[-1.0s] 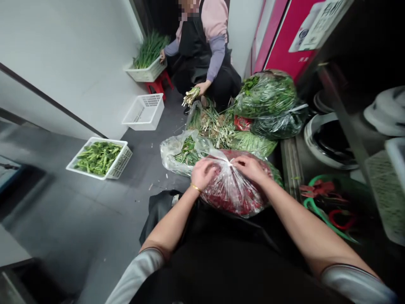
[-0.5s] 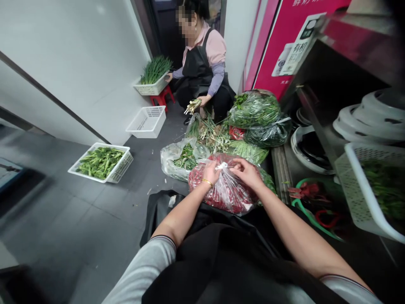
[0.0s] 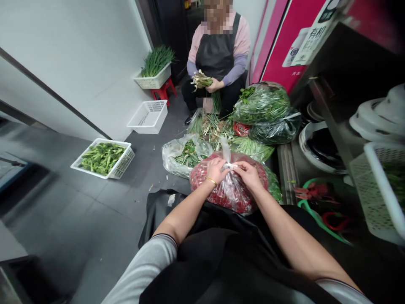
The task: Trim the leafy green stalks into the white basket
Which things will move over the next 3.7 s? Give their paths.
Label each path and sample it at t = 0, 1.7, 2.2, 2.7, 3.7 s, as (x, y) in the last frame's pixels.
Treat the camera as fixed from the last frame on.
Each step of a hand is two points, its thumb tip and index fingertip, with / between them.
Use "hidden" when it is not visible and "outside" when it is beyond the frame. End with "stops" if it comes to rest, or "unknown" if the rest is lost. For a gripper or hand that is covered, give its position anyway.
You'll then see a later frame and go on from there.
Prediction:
left hand: (228, 169)/(226, 165) (226, 166)/(227, 169) (226, 165)/(224, 167) (171, 151)/(171, 158) (189, 188)/(182, 192)
right hand: (233, 167)/(233, 167) (229, 169)/(236, 177) (254, 153)/(258, 141) (306, 176)/(303, 177) unknown

